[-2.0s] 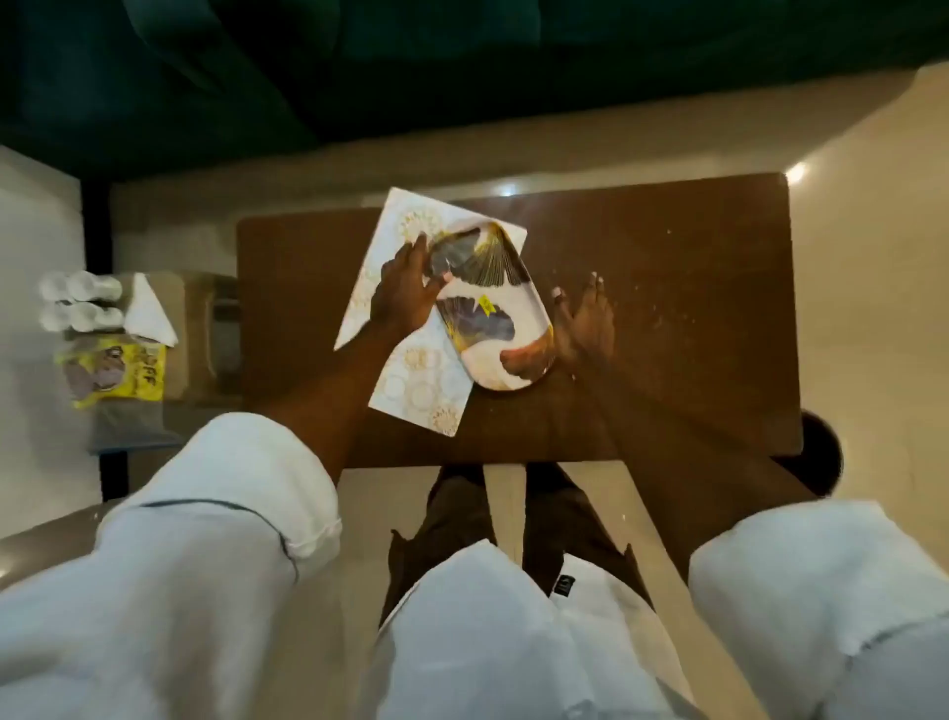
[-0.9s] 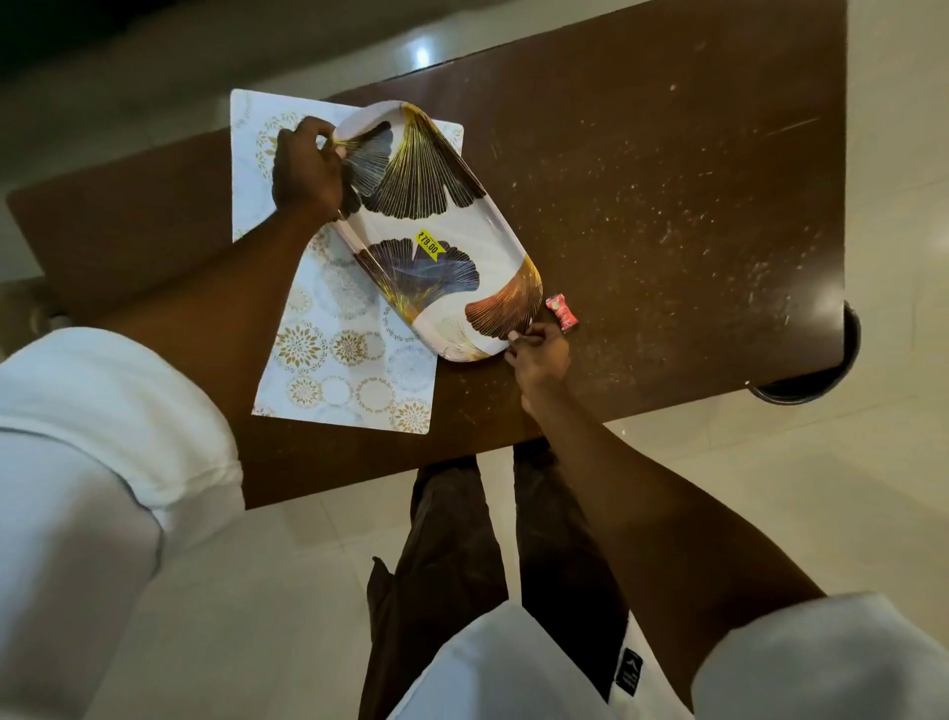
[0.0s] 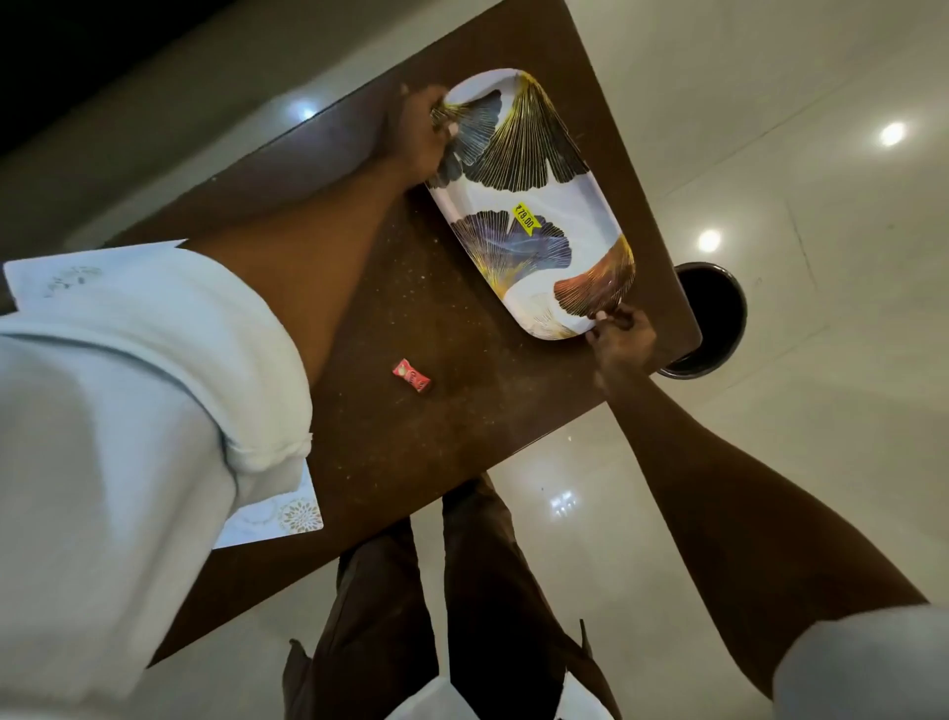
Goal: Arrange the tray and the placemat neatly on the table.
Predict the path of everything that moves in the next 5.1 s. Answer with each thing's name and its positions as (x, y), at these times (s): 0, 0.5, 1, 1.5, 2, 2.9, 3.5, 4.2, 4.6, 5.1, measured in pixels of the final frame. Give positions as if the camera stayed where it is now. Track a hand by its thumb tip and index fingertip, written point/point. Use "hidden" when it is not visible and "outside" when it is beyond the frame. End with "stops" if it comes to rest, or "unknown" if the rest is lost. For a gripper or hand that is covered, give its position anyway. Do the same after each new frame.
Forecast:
leaf-patterned tray: (529, 205) (566, 211) (555, 209) stops
white placemat with gold circles: (274, 512) (274, 512) (274, 512) (274, 512) (274, 512) (274, 512) (144, 423) (167, 399) (215, 398) (252, 396)
small red candy: (411, 376) (411, 376) (411, 376) (424, 371) (556, 371) (599, 362) stops
left hand: (452, 127)/(448, 98) (500, 130)/(494, 88) (384, 279)/(386, 276) (411, 372)/(411, 359) (547, 382)/(545, 361) (354, 416)/(320, 399) (254, 446)/(188, 498) (246, 463)/(150, 477) (234, 474)/(136, 441) (249, 475)/(157, 432)
right hand: (600, 319)/(614, 313) (618, 328)/(634, 323) (585, 358)/(593, 369) (428, 389)/(439, 380) (560, 391)/(565, 383) (392, 373)/(398, 357) (168, 378)/(136, 328) (208, 363)/(196, 273) (267, 380)/(296, 299) (300, 393)/(343, 320)

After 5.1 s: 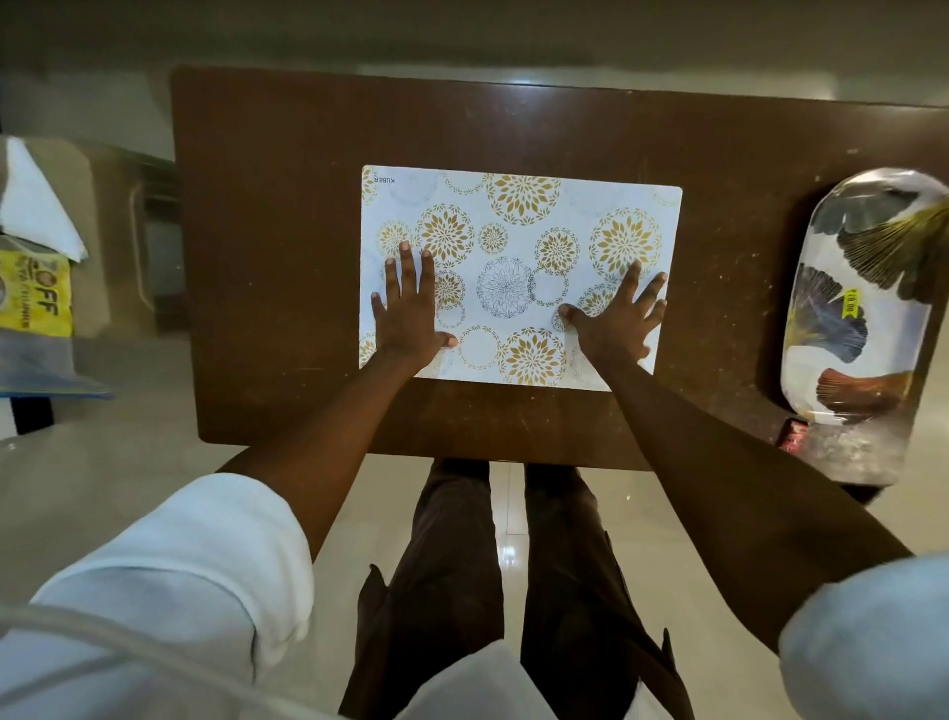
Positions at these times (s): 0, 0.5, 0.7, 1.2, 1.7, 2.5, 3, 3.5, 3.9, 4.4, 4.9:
leaf-patterned tray: (864, 298) (864, 298) (864, 298) (864, 298) (864, 298) (899, 302) (898, 315) (852, 258) (665, 227) (514, 274) (516, 278)
left hand: (459, 342)/(423, 256) (465, 352)/(424, 267) (467, 354)/(426, 269) (470, 348)/(430, 259) (476, 335)/(436, 251) (900, 214)/(906, 183) (892, 182)/(887, 184) (755, 138)/(737, 144) (516, 170)/(509, 176) (395, 256)/(389, 261) (396, 276)/(391, 280)
right hand: (561, 303)/(638, 267) (565, 308)/(638, 268) (566, 310)/(639, 270) (570, 305)/(644, 268) (579, 305)/(652, 271) (851, 404)/(857, 436) (834, 425)/(831, 435) (851, 367)/(858, 369) (754, 281)/(762, 276) (633, 291)/(640, 283) (637, 287)/(643, 278)

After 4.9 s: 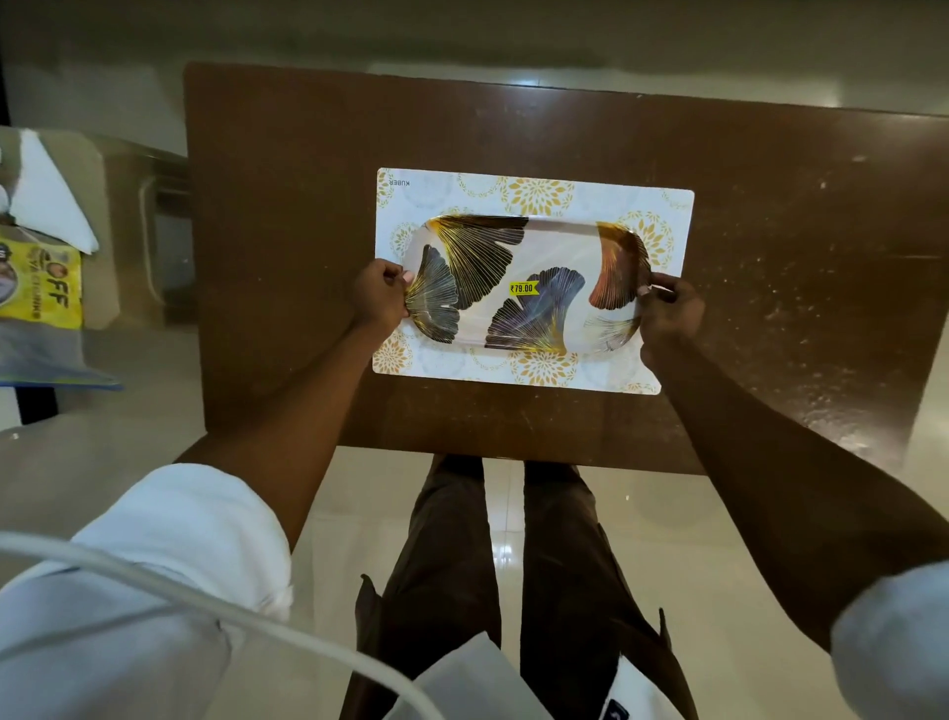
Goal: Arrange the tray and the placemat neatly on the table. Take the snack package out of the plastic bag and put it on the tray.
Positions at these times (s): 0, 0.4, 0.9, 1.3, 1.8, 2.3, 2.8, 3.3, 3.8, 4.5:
leaf-patterned tray: (526, 284) (527, 295) (529, 297) (529, 298) (399, 320) stops
clear zip bag with blue seal: (41, 319) (41, 319) (41, 319) (41, 319) (41, 319) (41, 319) (41, 319) (41, 319) (41, 319) outside
left hand: (406, 279)/(400, 283) (405, 283)/(400, 286) (407, 282)/(401, 284) (408, 284)/(401, 285) (404, 290)/(398, 302) (411, 254)/(395, 254) unknown
right hand: (643, 292)/(649, 283) (644, 299)/(653, 288) (646, 301)/(653, 291) (645, 301)/(653, 291) (657, 313)/(670, 306) (614, 265)/(633, 227) unknown

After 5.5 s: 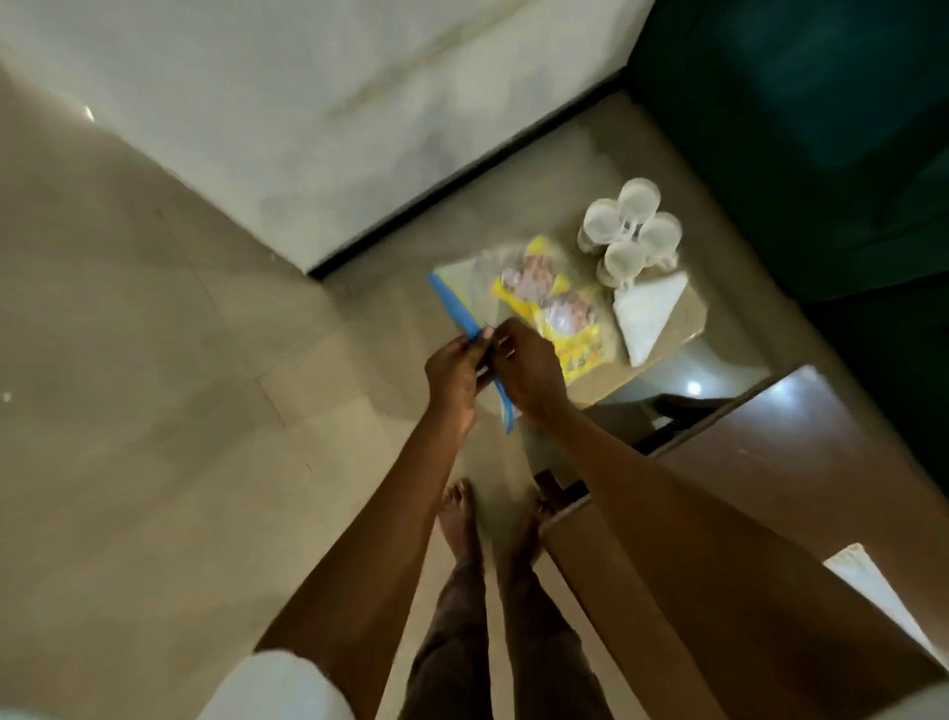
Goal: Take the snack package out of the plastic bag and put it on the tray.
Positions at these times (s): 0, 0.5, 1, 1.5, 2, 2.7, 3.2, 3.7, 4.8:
clear zip bag with blue seal: (522, 315) (626, 118) hidden hidden hidden hidden hidden hidden outside
yellow twin snack package: (552, 304) (928, 335) hidden hidden hidden hidden hidden hidden hidden
left hand: (500, 334)/(499, 335) outside/(822, 33) unknown
right hand: (502, 344)/(504, 350) (766, 81)/(789, 68) unknown

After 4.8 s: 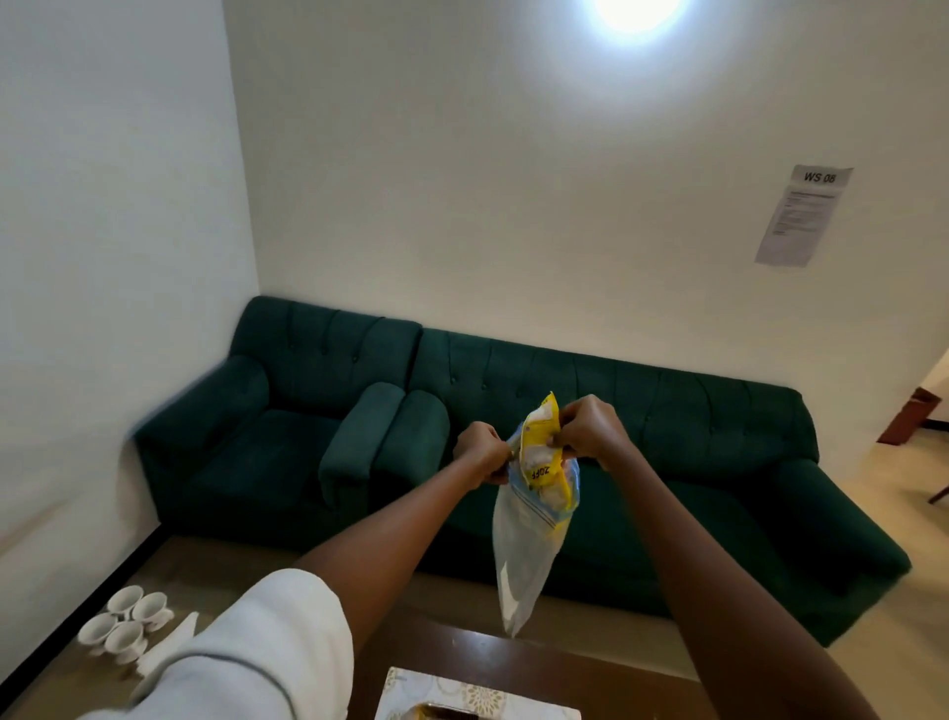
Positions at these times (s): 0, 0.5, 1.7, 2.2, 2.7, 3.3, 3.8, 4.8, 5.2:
clear zip bag with blue seal: (531, 527) (496, 526) (365, 617) (309, 599) (315, 571) (354, 559) (398, 530) (403, 500) (409, 436)
yellow twin snack package: (543, 453) (558, 425) outside stops
left hand: (511, 457)/(504, 457) (462, 484)/(454, 484) (319, 622)/(318, 623) unknown
right hand: (553, 441)/(556, 434) (573, 416)/(581, 409) (408, 669)/(393, 700) (376, 568)/(369, 547) (366, 567)/(361, 569) (424, 536)/(417, 556) (458, 506)/(474, 492) (399, 481)/(414, 448) (415, 427)/(423, 426)

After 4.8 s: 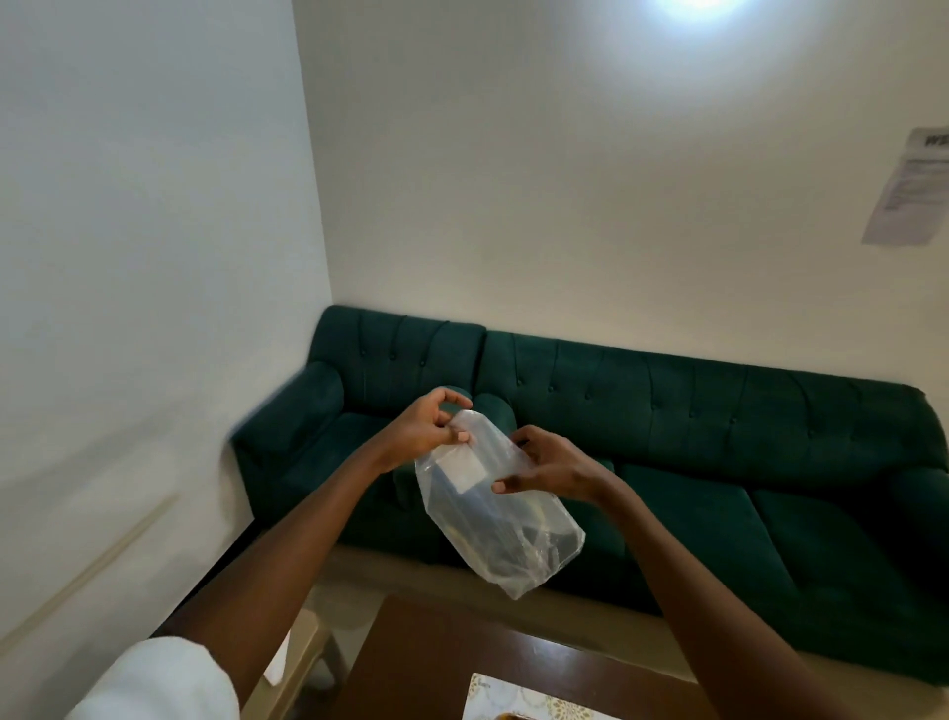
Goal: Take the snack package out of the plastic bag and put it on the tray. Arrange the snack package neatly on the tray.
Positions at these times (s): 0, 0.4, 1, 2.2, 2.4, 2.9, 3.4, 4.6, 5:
clear zip bag with blue seal: (497, 505) (501, 437) (527, 436) (701, 515) (806, 602) outside outside outside outside
left hand: (471, 436)/(469, 406) (495, 433)/(475, 414) (509, 443)/(514, 431) (713, 563)/(699, 546) (820, 648)/(802, 643) outside outside outside outside
right hand: (494, 486)/(503, 451) (506, 430)/(512, 429) (555, 450)/(549, 419) (767, 556)/(758, 554) (852, 656)/(883, 635) outside outside outside outside

